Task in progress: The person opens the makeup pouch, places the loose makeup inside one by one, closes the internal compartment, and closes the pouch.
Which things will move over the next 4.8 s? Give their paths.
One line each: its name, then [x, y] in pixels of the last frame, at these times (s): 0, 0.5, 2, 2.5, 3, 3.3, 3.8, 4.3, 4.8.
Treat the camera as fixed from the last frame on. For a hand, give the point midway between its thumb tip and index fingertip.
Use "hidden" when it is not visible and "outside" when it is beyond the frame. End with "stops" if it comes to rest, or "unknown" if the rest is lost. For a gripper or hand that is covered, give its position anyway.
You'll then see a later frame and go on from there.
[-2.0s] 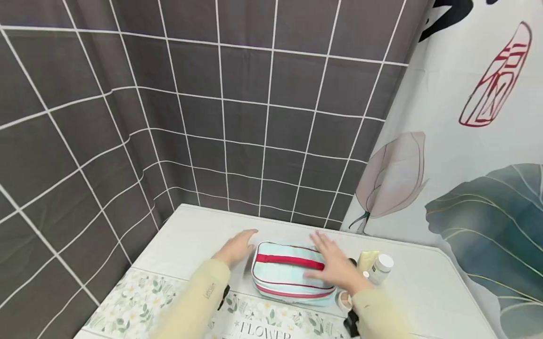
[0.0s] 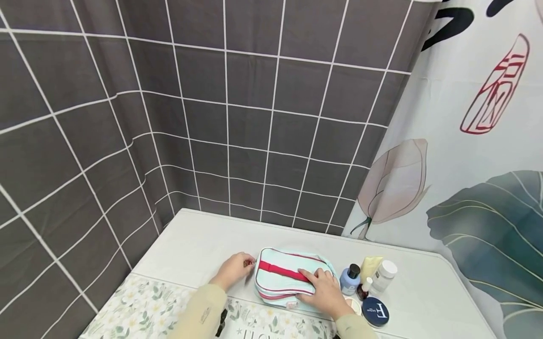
left hand: [257, 267] [257, 281] [257, 282] [266, 288] [285, 301] [281, 297] [280, 294] [278, 286] [278, 284]
right hand: [301, 285] [301, 284] [314, 297] [308, 298] [304, 299] [316, 298] [314, 293] [308, 283] [308, 280]

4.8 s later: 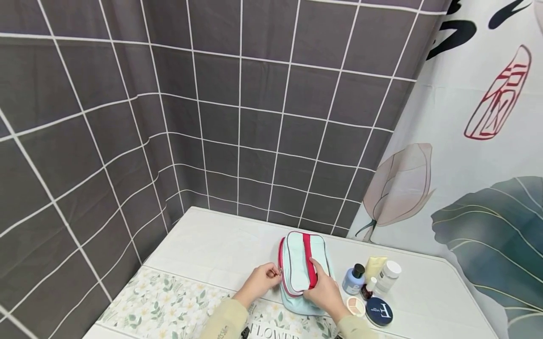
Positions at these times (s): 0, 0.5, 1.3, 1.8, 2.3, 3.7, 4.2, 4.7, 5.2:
light blue makeup pouch with red lining: [305, 271] [305, 271] [304, 270] [303, 270] [298, 268] [296, 266] [295, 276] [298, 281] [300, 284]
left hand: [284, 281] [281, 286] [283, 297] [283, 299] [290, 306] [298, 310] [275, 267] [285, 274] [266, 262]
right hand: [313, 278] [309, 277] [326, 301] [327, 302] [313, 301] [315, 293] [310, 306] [323, 293] [337, 285]

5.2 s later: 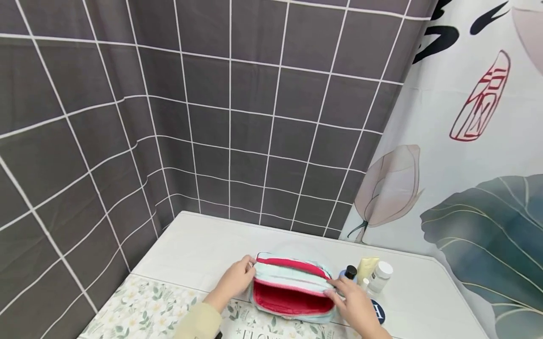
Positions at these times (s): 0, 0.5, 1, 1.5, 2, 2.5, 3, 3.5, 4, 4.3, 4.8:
small brown dropper bottle with white cap: [364, 284] [364, 284] [364, 284] [364, 284] [359, 290] [360, 277] [314, 255] [310, 253] [301, 256] [285, 255] [276, 257]
left hand: [259, 266] [268, 240] [267, 242] stops
right hand: [330, 288] [340, 252] [361, 250] [374, 278] [366, 288] [364, 269] [331, 257] [327, 255] [313, 253] [297, 252] [282, 255]

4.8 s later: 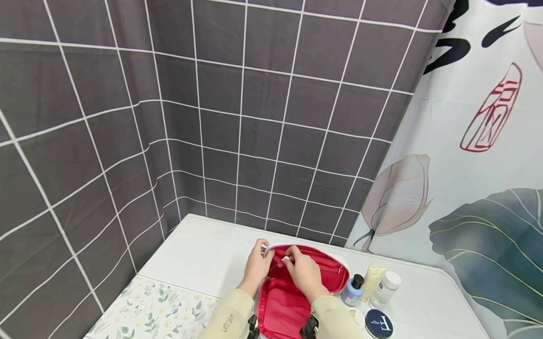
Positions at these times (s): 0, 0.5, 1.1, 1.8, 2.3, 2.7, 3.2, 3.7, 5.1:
small round concealer compact: [356, 316] [356, 316] [356, 316] [354, 317] [349, 301] [327, 273] [309, 261] [293, 256] [289, 273]
right hand: [289, 260] [287, 266] [344, 299] [357, 321] [347, 304] [325, 276] [309, 261] [298, 258] [300, 272]

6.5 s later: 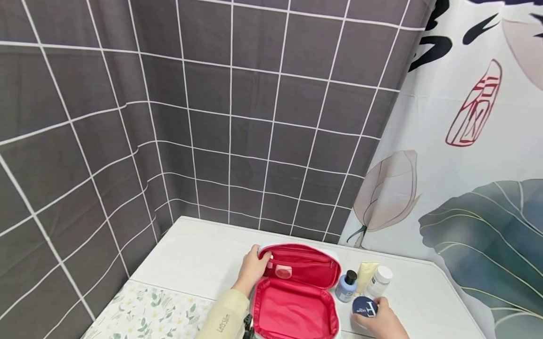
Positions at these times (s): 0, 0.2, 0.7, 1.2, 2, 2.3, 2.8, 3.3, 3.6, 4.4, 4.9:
round navy powder compact: hidden [355, 296] [333, 267] [306, 259] [304, 266] [304, 270] [303, 273] stops
blue bottle with black cap: [346, 286] [346, 286] [346, 286] [346, 286] [346, 286] [346, 286] [346, 286] [346, 286] [343, 289] [347, 291] [305, 305]

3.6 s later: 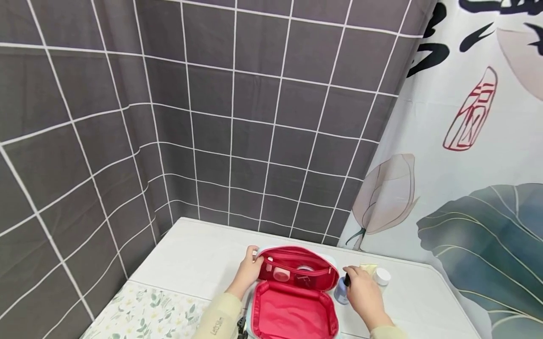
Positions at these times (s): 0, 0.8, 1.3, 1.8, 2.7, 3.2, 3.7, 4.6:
blue bottle with black cap: [343, 289] [346, 291] [305, 305] [276, 322] stops
pale yellow cosmetic tube: [369, 268] [369, 268] [369, 268] [369, 268] [369, 268] [356, 281] [348, 276] [287, 312]
right hand: [352, 278] [355, 283] [315, 296] [294, 326] [349, 278] [366, 273] [360, 267] [312, 317]

